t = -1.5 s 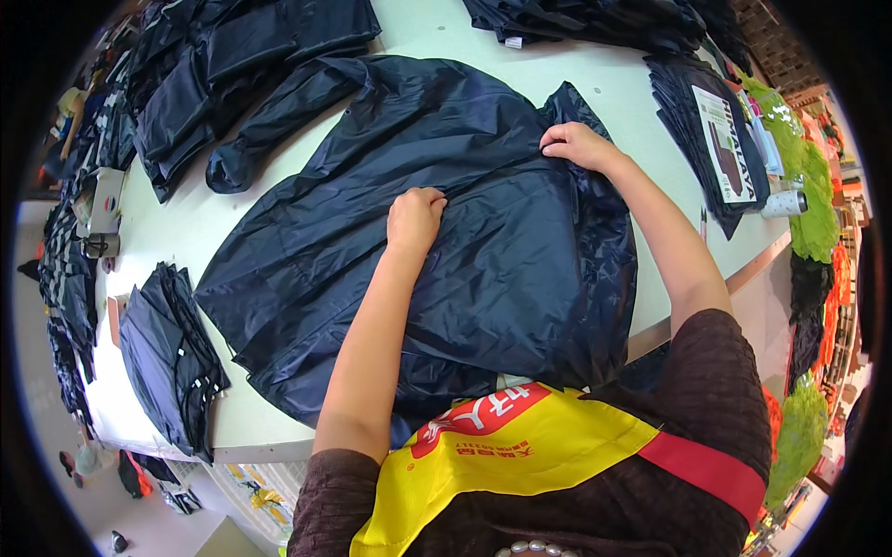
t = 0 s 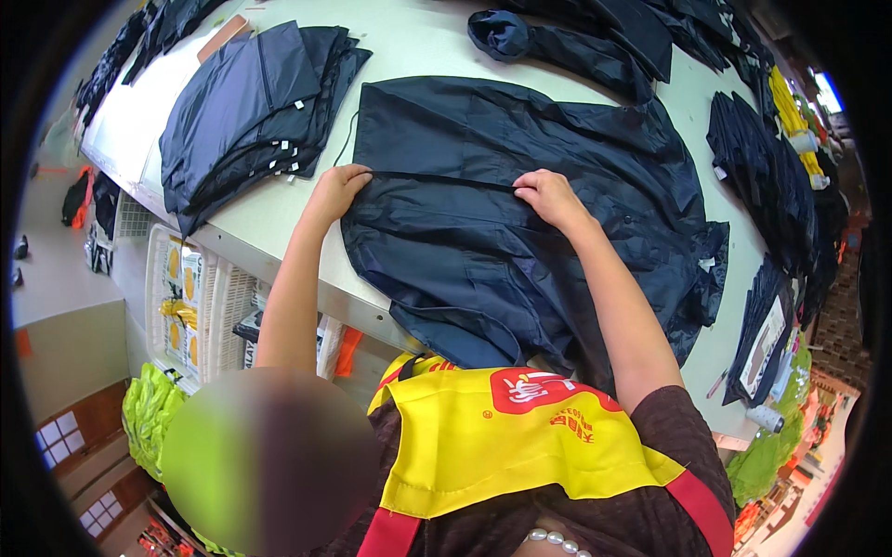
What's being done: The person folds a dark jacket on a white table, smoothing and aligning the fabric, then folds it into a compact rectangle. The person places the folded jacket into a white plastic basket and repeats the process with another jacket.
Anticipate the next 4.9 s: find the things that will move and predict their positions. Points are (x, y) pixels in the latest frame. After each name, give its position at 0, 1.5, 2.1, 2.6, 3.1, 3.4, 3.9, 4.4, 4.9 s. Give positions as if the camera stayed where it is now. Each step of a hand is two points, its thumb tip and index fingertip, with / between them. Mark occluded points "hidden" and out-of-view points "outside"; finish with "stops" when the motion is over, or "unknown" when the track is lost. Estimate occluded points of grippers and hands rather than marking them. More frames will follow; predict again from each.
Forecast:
dark navy jacket: (523, 209) (559, 218) (538, 256) (287, 354) (658, 315) (562, 235) (540, 224) (545, 213) (596, 220)
left hand: (366, 178)/(366, 171) (619, 400)/(617, 331) (451, 440)/(495, 383) unknown
right hand: (518, 193)/(516, 184) (663, 306)/(660, 300) (613, 262)/(663, 261) (727, 490)/(722, 453) (675, 425)/(663, 399) (666, 380)/(665, 381) (664, 357)/(662, 354) (636, 264)/(668, 246) (724, 243)/(738, 232)

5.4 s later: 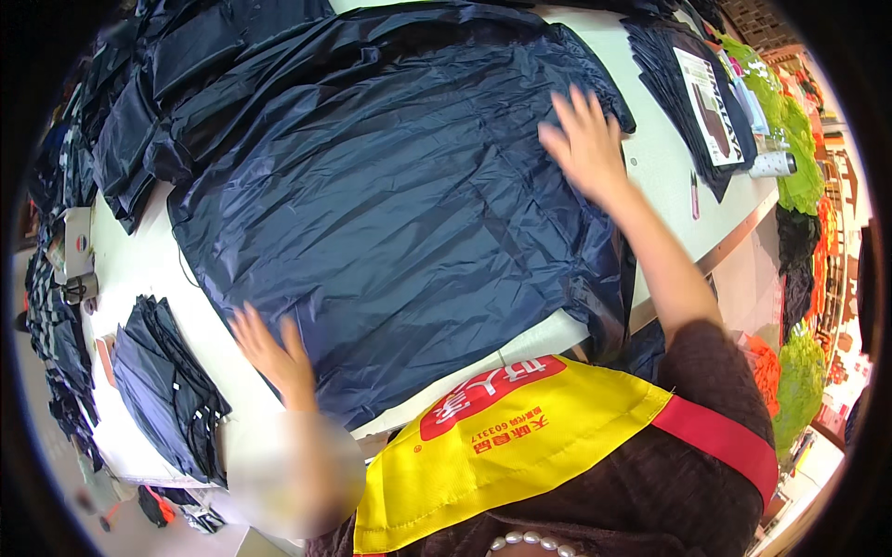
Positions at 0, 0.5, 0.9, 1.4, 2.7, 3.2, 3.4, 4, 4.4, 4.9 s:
dark navy jacket: (404, 223) (404, 223) (416, 210) (392, 292) (381, 221) (410, 271) (411, 275) (404, 245) (396, 246) (397, 281)
left hand: (287, 320)/(249, 306) (357, 385)/(318, 359) (547, 335)/(553, 297) (559, 350)/(557, 307) (299, 433)/(284, 410) (253, 436)/(256, 422) (250, 477)/(250, 462) (278, 439)/(288, 424) (292, 412)/(273, 407) (330, 441)/(314, 417)
right hand: (542, 134)/(559, 94) (599, 248)/(619, 217) (596, 334)/(573, 335) (533, 362)/(552, 346) (546, 331)/(541, 302) (602, 227)/(594, 215) (597, 181)/(597, 178) (538, 297)/(532, 270) (545, 342)/(525, 300) (579, 296)/(544, 298)

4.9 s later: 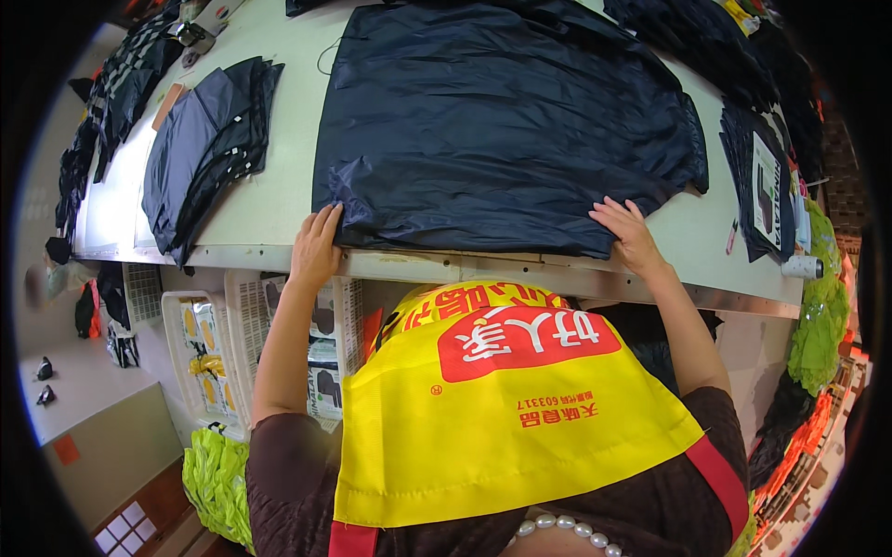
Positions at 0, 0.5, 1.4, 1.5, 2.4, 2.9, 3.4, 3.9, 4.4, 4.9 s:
dark navy jacket: (495, 132) (499, 164) (510, 158) (510, 158) (515, 152) (491, 145) (486, 167) (484, 151) (489, 132) (486, 134)
left hand: (330, 246)/(338, 207) (302, 220)/(307, 215) (382, 141)/(366, 133) (338, 88)/(314, 89) (471, 105)/(468, 79) (328, 77)/(313, 84) (329, 65)/(349, 79) (343, 55)/(346, 53) (352, 57)/(347, 38) (361, 56)/(359, 46)
right hand: (619, 235)/(593, 214) (617, 224)/(625, 217) (579, 151)/(578, 134) (586, 91)/(586, 69) (543, 44)/(543, 16) (542, 12)/(543, 8) (587, 95)/(600, 78) (585, 97)/(617, 79) (566, 73)/(561, 51) (548, 60)/(561, 63)

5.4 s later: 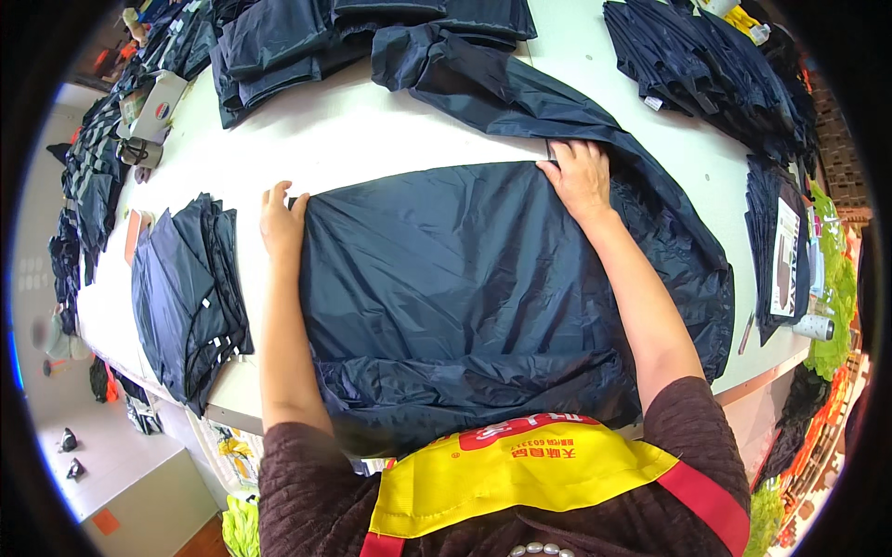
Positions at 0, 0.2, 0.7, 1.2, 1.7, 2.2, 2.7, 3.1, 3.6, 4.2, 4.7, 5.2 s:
dark navy jacket: (495, 292) (497, 292) (511, 296) (517, 306) (509, 312) (503, 316) (499, 307) (495, 307) (488, 381) (494, 371) (531, 327) (565, 326)
left hand: (304, 194)/(289, 187) (445, 245)/(444, 209) (491, 289)/(479, 234) (276, 310)/(295, 282) (280, 294)/(289, 299) (291, 251)/(292, 237) (311, 242)/(301, 229) (314, 212)/(314, 209) (316, 418)/(316, 414) (323, 380)/(335, 362) (334, 373)/(334, 354) (457, 359)/(458, 327)
right hand: (543, 163)/(556, 149) (523, 180)/(520, 150) (525, 29)/(524, 33) (603, 300)/(609, 258) (674, 259)/(663, 230) (568, 258)/(585, 214) (575, 226)/(604, 192) (626, 208)/(626, 193) (644, 379)/(634, 367) (491, 416)/(478, 384) (428, 405)/(413, 369) (444, 421)/(433, 402)

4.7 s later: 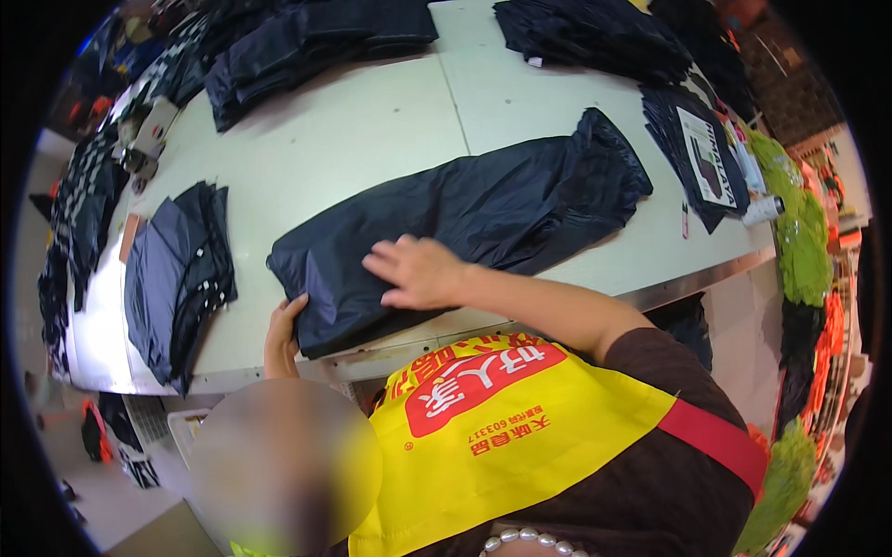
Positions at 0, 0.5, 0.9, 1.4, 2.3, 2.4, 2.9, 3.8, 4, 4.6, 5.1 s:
dark navy jacket: (467, 223) (494, 214) (484, 225) (456, 228) (523, 218) (521, 190) (521, 190) (413, 208) (412, 210) (407, 222) (396, 241)
folded dark navy trousers: (348, 21) (348, 21) (348, 21) (276, 49) (383, 225) (394, 242) (401, 219) hidden hidden hidden hidden
left hand: (308, 298)/(309, 293) (412, 266)/(410, 243) (425, 271)/(414, 262) (441, 281)/(426, 278) (434, 255)/(420, 236) (452, 284)/(432, 274) (426, 238)/(402, 200) (439, 237)/(415, 197) (456, 284)/(448, 247) (398, 272)/(383, 210) (365, 314)/(361, 243)
right hand: (391, 300)/(373, 263) (412, 334)/(400, 320) (414, 199)/(413, 193) (332, 52)/(328, 40) (483, 195)/(459, 194) (481, 229)/(467, 224) (495, 226)/(466, 216) (341, 284)/(338, 252) (351, 273)/(328, 235) (510, 282)/(491, 279) (392, 214)/(401, 155)

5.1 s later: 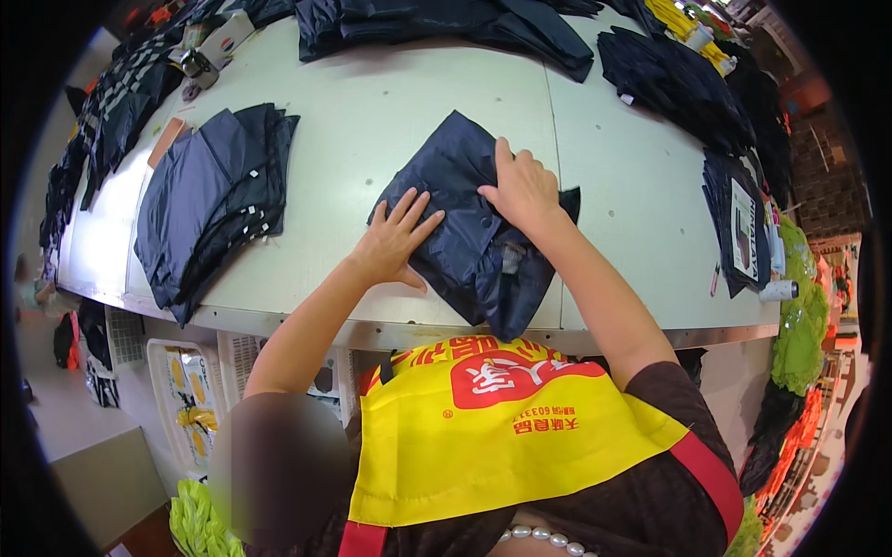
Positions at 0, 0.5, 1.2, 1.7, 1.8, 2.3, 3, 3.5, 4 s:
dark navy jacket: (474, 223) (479, 227) (505, 225) (579, 245) (619, 249) (653, 269) (640, 270) (569, 297) (566, 269)
flat navy zippered pouch: (198, 202) (198, 202) (198, 202) (198, 202) (191, 210) (406, 200) (481, 207) (476, 186) (488, 175)
left hand: (421, 287)/(441, 214) (432, 280)/(459, 246) (504, 254)/(499, 245) (303, 160)/(310, 144) (242, 173)/(238, 161) (464, 267)/(465, 256) (515, 250)/(511, 243) (495, 228)/(493, 227) (545, 235)/(555, 228)
right hand: (479, 196)/(504, 143) (507, 210)/(523, 183) (492, 258)/(511, 195) (586, 271)/(591, 219) (617, 260)/(626, 220) (654, 278)/(659, 258) (646, 286)/(656, 246) (589, 312)/(585, 272) (559, 237)/(566, 229)

